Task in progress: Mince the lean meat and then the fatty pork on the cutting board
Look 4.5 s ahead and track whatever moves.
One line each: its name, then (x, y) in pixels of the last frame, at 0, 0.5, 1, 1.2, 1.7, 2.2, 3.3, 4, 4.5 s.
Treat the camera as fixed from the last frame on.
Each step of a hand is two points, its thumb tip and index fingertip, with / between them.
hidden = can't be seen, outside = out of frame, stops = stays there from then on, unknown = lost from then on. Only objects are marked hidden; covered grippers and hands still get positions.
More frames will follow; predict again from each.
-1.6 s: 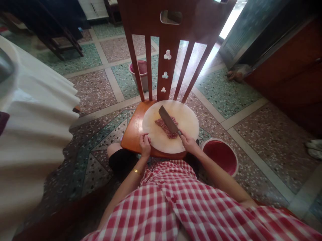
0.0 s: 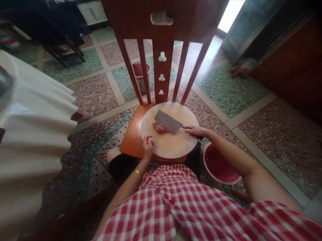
steel cleaver with dark handle: (171, 123) (164, 108) (162, 114) (162, 125) (160, 115) (153, 122) (154, 129) (158, 129) (159, 122)
left hand: (150, 138)/(152, 137) (150, 135)/(152, 134) (150, 136)/(152, 134) (150, 136)/(153, 134) (150, 136)/(152, 135) (147, 137)/(149, 136) (141, 139)/(144, 139) (144, 139)/(147, 138) (147, 138)/(149, 137)
right hand: (183, 131)/(187, 133) (178, 143)/(178, 128) (173, 141)/(172, 130) (173, 143)/(171, 132) (174, 143)/(173, 130) (170, 148)/(168, 136) (172, 154)/(169, 143) (173, 150)/(170, 139) (174, 147)/(172, 136)

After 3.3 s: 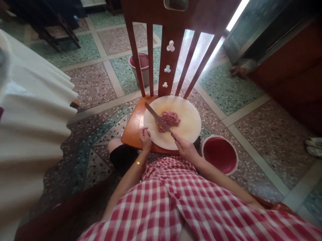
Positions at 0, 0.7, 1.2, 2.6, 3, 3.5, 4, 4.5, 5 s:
steel cleaver with dark handle: (159, 119) (164, 119) (165, 113) (173, 118) (172, 119) (179, 115) (182, 118) (169, 119) (168, 117)
left hand: (146, 129)/(148, 129) (149, 129)/(150, 129) (151, 129)/(153, 128) (155, 128)/(157, 127) stops
right hand: (177, 144)/(174, 133) (178, 140)/(175, 129) (179, 138)/(177, 127) (182, 133)/(180, 125) (182, 133)/(180, 124) (190, 134)/(188, 126) (187, 133)/(188, 128) (182, 138)/(178, 129) (180, 134)/(176, 124)

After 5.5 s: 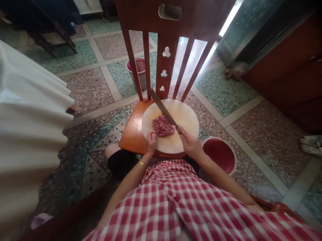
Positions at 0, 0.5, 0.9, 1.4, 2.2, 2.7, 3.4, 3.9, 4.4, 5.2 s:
steel cleaver with dark handle: (164, 110) (163, 117) (165, 114) (164, 124) (170, 121) (171, 116) (167, 125) (167, 117) (171, 103) (171, 109)
right hand: (180, 138)/(177, 127) (177, 142)/(175, 131) (178, 138)/(175, 128) (177, 139)/(174, 130) (181, 133)/(179, 126) (183, 131)/(180, 123) (180, 138)/(177, 131) (181, 134)/(179, 126) (185, 131)/(184, 121) (184, 134)/(183, 125)

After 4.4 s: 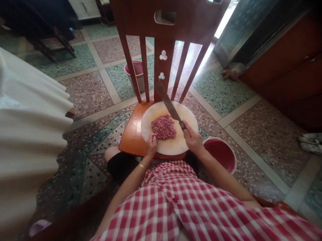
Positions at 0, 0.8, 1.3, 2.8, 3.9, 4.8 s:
steel cleaver with dark handle: (169, 105) (169, 110) (179, 119) (160, 119) (167, 111) (165, 128)
right hand: (184, 132)/(183, 122) (183, 135)/(181, 126) (190, 134)/(187, 131) (176, 122)/(172, 118) (181, 140)/(179, 128) (177, 143)/(175, 133)

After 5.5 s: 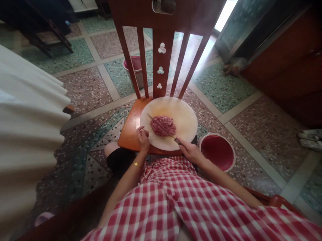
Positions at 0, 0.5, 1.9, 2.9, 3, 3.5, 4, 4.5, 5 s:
steel cleaver with dark handle: (162, 128) (166, 125) (170, 123) (166, 114) (166, 109) (164, 124) (163, 125) (160, 115) (183, 122)
left hand: (143, 130)/(144, 127) (153, 115)/(155, 113) (162, 124)/(160, 124) (151, 128)/(154, 127) (151, 128)/(153, 127) (151, 129)/(153, 129) stops
right hand: (180, 146)/(176, 137) (182, 135)/(179, 128) (186, 117)/(187, 116) (179, 138)/(177, 127) (179, 139)/(177, 127) (177, 142)/(174, 132) (176, 143)/(173, 134) (177, 142)/(174, 132) (194, 145)/(192, 138)

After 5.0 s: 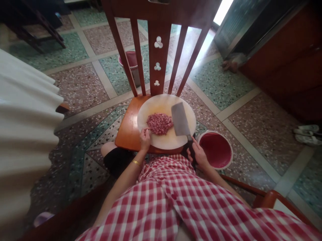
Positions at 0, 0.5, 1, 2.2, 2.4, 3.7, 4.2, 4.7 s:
steel cleaver with dark handle: (181, 121) (166, 116) (158, 107) (153, 116) (155, 125) (164, 117) (161, 105) (157, 110)
right hand: (192, 144)/(190, 136) (175, 134)/(173, 128) (178, 139)/(175, 128) (172, 141)/(169, 131) (171, 142)/(167, 134) (176, 131)/(174, 126) (178, 130)/(175, 123) unknown

